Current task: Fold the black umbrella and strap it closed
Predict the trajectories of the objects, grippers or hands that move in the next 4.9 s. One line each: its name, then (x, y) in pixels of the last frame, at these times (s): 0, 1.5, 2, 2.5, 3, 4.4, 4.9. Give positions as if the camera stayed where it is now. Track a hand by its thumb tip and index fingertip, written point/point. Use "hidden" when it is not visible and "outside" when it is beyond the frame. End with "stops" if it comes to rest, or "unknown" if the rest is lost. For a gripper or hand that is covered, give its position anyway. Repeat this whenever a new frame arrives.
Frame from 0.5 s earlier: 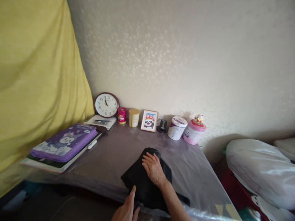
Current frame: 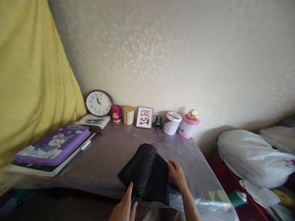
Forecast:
black folding umbrella: (143, 173) (142, 172) (140, 171) (139, 171) stops
left hand: (134, 201)/(132, 184) (133, 200)/(131, 183) (133, 200)/(132, 183) (132, 198)/(130, 177) (132, 196)/(135, 177) stops
right hand: (169, 163)/(167, 161) (151, 156)/(152, 151) (141, 154)/(144, 150) (141, 157)/(142, 149) (145, 159)/(141, 157) (136, 168)/(131, 165) (160, 165)/(156, 160)

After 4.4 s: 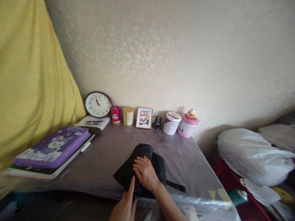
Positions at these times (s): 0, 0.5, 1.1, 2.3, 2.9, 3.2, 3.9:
left hand: (133, 197)/(134, 180) (133, 197)/(133, 177) (133, 196)/(133, 177) (133, 198)/(133, 177) (134, 197)/(134, 177) (134, 198)/(133, 178) (133, 199)/(129, 175)
right hand: (136, 169)/(131, 166) (161, 166)/(156, 160) (159, 188)/(153, 186) (164, 163)/(161, 164) (158, 156)/(157, 160) (147, 152)/(148, 150) (141, 157)/(140, 151)

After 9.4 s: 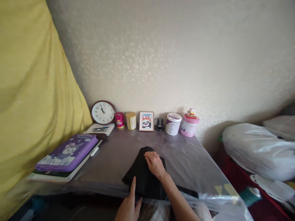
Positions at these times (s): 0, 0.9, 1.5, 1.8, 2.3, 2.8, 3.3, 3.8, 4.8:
right hand: (147, 156)/(144, 153) (165, 161)/(162, 161) (156, 157)/(155, 156) (148, 154)/(149, 151) (141, 166)/(138, 164) (136, 177)/(131, 177) (144, 160)/(140, 158) (163, 158)/(161, 156) (160, 161)/(159, 161)

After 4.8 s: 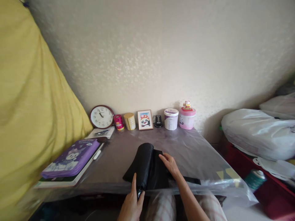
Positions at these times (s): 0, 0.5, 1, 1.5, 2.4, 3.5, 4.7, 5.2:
right hand: (160, 155)/(160, 156) (159, 157)/(160, 156) (150, 150)/(151, 149) (149, 158)/(148, 154) (142, 170)/(137, 169) (144, 153)/(140, 150) (163, 156)/(162, 154) (162, 154)/(160, 155)

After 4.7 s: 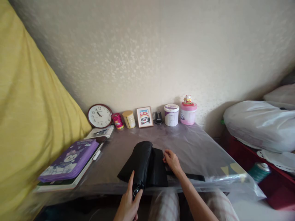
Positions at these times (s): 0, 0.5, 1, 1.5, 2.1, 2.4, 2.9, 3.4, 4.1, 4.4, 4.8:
right hand: (165, 153)/(163, 151) (164, 152)/(162, 153) (160, 152)/(156, 149) (156, 162)/(152, 162) (145, 194)/(145, 196) (165, 158)/(162, 157) (164, 155)/(164, 153) (163, 155)/(164, 155) (161, 151)/(161, 153) (156, 153)/(156, 151) (147, 148)/(149, 143)

